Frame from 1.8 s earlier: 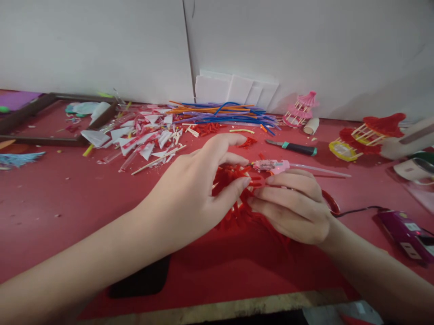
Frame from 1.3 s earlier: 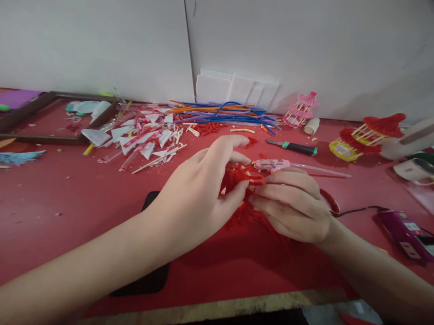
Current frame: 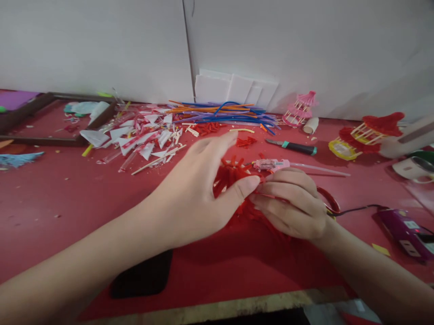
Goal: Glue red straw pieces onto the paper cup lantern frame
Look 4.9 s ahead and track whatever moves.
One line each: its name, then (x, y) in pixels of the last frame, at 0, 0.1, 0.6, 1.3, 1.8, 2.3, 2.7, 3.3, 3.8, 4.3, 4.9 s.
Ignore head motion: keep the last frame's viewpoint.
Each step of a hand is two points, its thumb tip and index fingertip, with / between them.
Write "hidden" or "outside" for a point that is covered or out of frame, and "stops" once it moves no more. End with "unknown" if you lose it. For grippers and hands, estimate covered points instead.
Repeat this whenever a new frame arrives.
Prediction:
red straw lantern frame: (233, 181) (238, 181) (234, 196) (226, 187) (230, 186) (230, 188) (227, 188) (226, 184) stops
pink hot glue gun: (273, 166) (273, 166) (273, 166) (273, 166) (277, 165) (298, 182) (336, 213) (311, 188) (312, 179) (324, 189) (328, 207)
left hand: (253, 177)/(242, 136) (242, 181)/(245, 142) (238, 182)/(254, 135) (226, 164)/(237, 147) (230, 184)/(229, 155) (219, 173)/(224, 161) (219, 183)/(226, 165) (217, 187)/(225, 168) (206, 180)/(225, 168) (212, 184)/(223, 163) (220, 188)/(221, 166)
right hand: (258, 197)/(253, 205) (258, 197)/(254, 207) (261, 196)/(255, 201) (278, 171)/(289, 182) (275, 179)/(289, 184) unknown

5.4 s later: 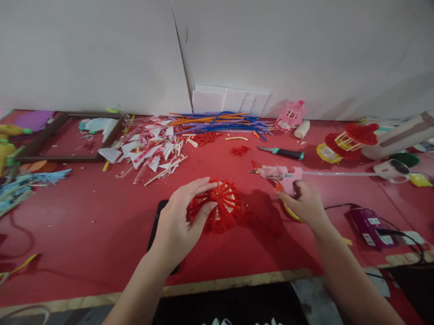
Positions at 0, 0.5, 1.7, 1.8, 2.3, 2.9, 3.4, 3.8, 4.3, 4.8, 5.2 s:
pink hot glue gun: (281, 175) (259, 177) stops
red straw piece: hidden hidden (223, 219) (224, 222) (226, 240) (219, 228) (222, 234) (227, 240) (235, 207) (230, 206) (228, 205)
left hand: (209, 200)/(212, 186) (197, 202)/(201, 186) (213, 217)/(219, 221) (212, 217)/(220, 224) (211, 230)/(218, 243) (180, 209)/(191, 221) (198, 212)/(207, 228) (199, 213)/(210, 229) (190, 199)/(201, 187) (207, 203)/(214, 184) (212, 209)/(216, 184)
right hand: (277, 190)/(292, 198) (271, 204)/(266, 202) (226, 219)/(225, 226) (225, 220)/(228, 225) (237, 242)/(227, 248) (250, 245)/(249, 230) (231, 243)/(231, 247) (227, 266)/(245, 256) (247, 216)/(241, 218) (245, 214)/(236, 216) (245, 213)/(237, 216)

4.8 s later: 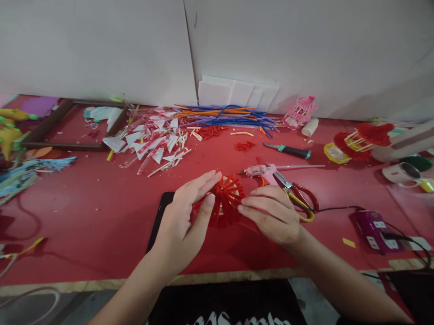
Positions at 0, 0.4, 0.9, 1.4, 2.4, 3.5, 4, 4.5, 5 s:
red straw piece: (233, 200) (232, 200) (232, 201) (231, 200) (218, 192) (235, 206) stops
left hand: (211, 196)/(219, 177) (216, 202)/(220, 178) (217, 203)/(221, 184) (220, 199)/(221, 178) (228, 206)/(211, 170) (221, 199)/(218, 184) (224, 200)/(222, 182) (222, 196)/(224, 183) (223, 199)/(225, 183)
right hand: (249, 209)/(239, 211) (249, 209)/(240, 211) (246, 209)/(238, 211) (242, 210)/(238, 214) (221, 195)/(214, 188) (248, 212)/(238, 214) stops

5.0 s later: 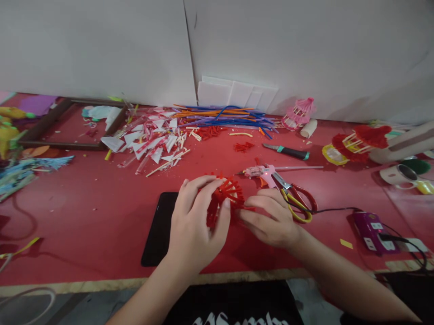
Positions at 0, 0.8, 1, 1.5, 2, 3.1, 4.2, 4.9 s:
pink hot glue gun: (263, 173) (263, 173) (263, 173) (263, 173) (263, 173) (284, 206) (266, 206) (267, 212)
left hand: (221, 200)/(223, 183) (220, 197)/(219, 182) (220, 197)/(218, 181) (212, 199)/(213, 190) (228, 205)/(215, 184) (212, 197)/(219, 177) (211, 197)/(215, 180) (211, 196)/(215, 180)
right hand: (246, 213)/(239, 215) (246, 211)/(241, 218) (246, 212)/(241, 219) (274, 192)/(265, 190) (263, 184)/(268, 186) (272, 208)/(269, 204) (267, 208)/(264, 213) (271, 216)/(269, 220)

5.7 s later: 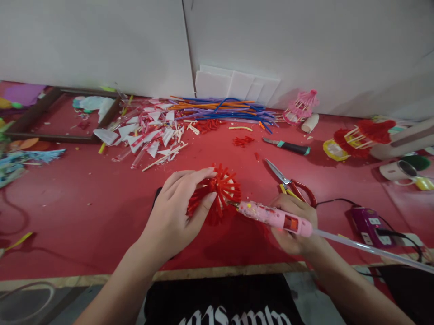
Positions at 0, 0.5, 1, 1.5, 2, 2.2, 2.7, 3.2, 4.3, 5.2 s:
pink hot glue gun: (274, 218) (283, 183) (258, 174) stops
red straw piece: hidden hidden hidden hidden (240, 208) (231, 208) (228, 230) (233, 231) (231, 199) (227, 200)
left hand: (209, 192)/(213, 173) (204, 191)/(209, 174) (183, 183)/(201, 179) (188, 184)/(188, 170) (235, 208)/(233, 199) (228, 207)/(227, 208) (221, 218)/(217, 230) (206, 204)/(211, 218) (206, 190)/(210, 166) (208, 191)/(212, 168)
right hand: (274, 219)/(274, 221) (283, 194)/(283, 190) (263, 185)/(267, 188) (264, 209)/(261, 211) (242, 211)/(241, 214) (232, 206)/(235, 209) (231, 238)/(228, 237) (232, 245)/(241, 244) (242, 207)/(237, 214) (241, 210)/(232, 210)

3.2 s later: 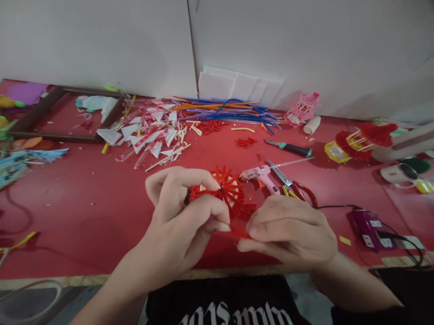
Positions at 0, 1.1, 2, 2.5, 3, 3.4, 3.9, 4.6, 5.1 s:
red straw piece: (239, 233) (235, 201) (231, 201) (229, 199) (228, 193) (225, 195) (225, 196) hidden hidden
left hand: (212, 205)/(217, 220) (211, 191)/(215, 168) (213, 192)/(217, 170) (213, 194)/(218, 172) (214, 195)/(217, 174) (214, 196)/(217, 175) (213, 196)/(219, 177) (178, 183)/(183, 170) (208, 198)/(205, 181)
right hand: (238, 246)/(248, 245) (246, 209)/(241, 215) (245, 211)/(237, 212) (245, 211)/(235, 210) (237, 195)/(234, 192) (230, 191)/(229, 192) (230, 190)/(228, 195) (261, 186)/(258, 195) (271, 178)/(270, 183)

